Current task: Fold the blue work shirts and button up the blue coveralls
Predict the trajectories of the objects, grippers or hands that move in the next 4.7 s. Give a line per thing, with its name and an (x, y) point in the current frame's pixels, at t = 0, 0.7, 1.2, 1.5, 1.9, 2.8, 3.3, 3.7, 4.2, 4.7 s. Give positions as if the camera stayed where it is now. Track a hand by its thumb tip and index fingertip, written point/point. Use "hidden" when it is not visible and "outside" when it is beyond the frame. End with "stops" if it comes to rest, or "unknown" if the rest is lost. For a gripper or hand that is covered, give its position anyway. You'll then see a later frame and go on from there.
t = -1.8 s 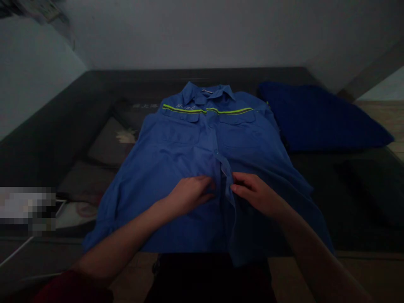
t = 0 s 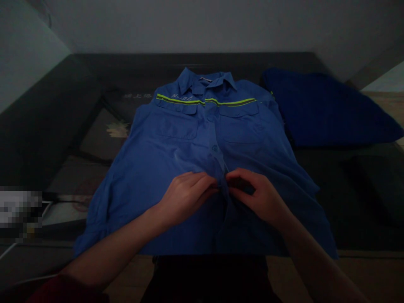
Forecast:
left hand: (216, 190)/(214, 188) (215, 190)/(215, 191) (220, 195)/(214, 192) (215, 190)/(209, 197) (213, 188)/(205, 198) (212, 190)/(207, 199) (212, 192)/(208, 198) (211, 193)/(206, 198) (215, 186)/(210, 194) (217, 187)/(212, 193)
right hand: (226, 188)/(222, 184) (222, 189)/(219, 190) (222, 190)/(220, 193) (221, 190)/(220, 194) (219, 191)/(220, 194) (221, 185)/(223, 194) (220, 181)/(224, 193) (220, 183)/(226, 194) (222, 183)/(227, 190) (225, 184)/(226, 187)

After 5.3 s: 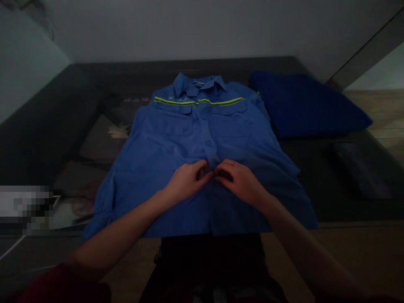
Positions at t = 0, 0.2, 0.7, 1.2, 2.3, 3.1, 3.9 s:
left hand: (211, 175)/(207, 176) (212, 170)/(207, 172) (211, 164)/(208, 160) (204, 210)/(205, 210) (209, 219)/(213, 216) (215, 216)/(218, 215) (213, 215)/(213, 215)
right hand: (217, 177)/(215, 177) (220, 185)/(215, 178) (224, 192)/(216, 180) (218, 231)/(216, 220) (232, 206)/(232, 204) (232, 207)/(230, 209) (221, 218)/(221, 214)

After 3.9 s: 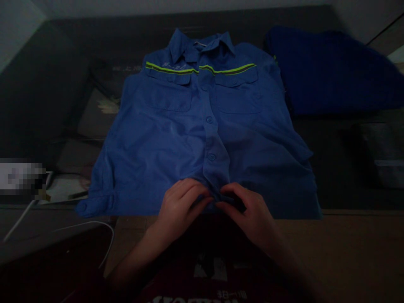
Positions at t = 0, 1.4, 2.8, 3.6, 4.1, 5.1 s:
right hand: (217, 200)/(217, 196) (226, 197)/(220, 198) (220, 197)/(218, 200) stops

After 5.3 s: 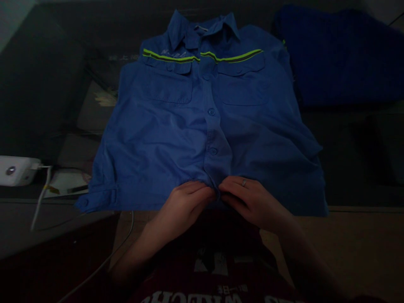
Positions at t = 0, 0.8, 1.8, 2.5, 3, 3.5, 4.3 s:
blue long-sleeved work shirt: (208, 119) (208, 119) (208, 119) (207, 119) (207, 119) (206, 122) (202, 131)
left hand: (209, 196)/(212, 203) (214, 196)/(207, 207) (206, 195)/(202, 207) (209, 192)/(208, 199) (211, 196)/(204, 213) (212, 209)/(210, 198) (172, 197)/(180, 182)
right hand: (222, 195)/(216, 196) (219, 195)/(220, 200) (220, 190)/(223, 197) (218, 188)/(222, 197) (218, 210)/(220, 200) (230, 197)/(222, 197) (210, 212)/(200, 189)

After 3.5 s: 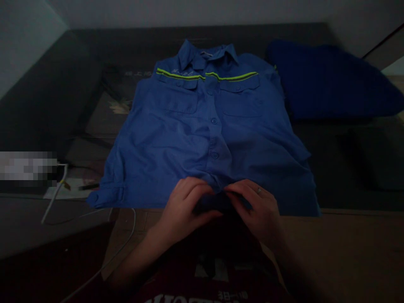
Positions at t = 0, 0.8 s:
blue long-sleeved work shirt: (211, 129) (206, 137)
left hand: (215, 204)/(213, 195) (178, 195)/(185, 181)
right hand: (231, 194)/(223, 193) (211, 211)/(204, 188)

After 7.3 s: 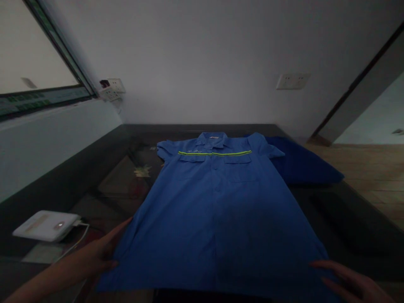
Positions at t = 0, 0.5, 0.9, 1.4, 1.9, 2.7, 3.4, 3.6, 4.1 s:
blue short-sleeved work shirt: (213, 197) (213, 197) (213, 197) (214, 183) stops
right hand: (319, 279)/(309, 267) (303, 223)/(293, 216) (247, 158)/(245, 161) (224, 134)/(224, 133) (225, 133)/(225, 133) (224, 133)/(224, 133) (229, 126)/(231, 127) (228, 130)/(229, 131) (227, 133)/(228, 133)

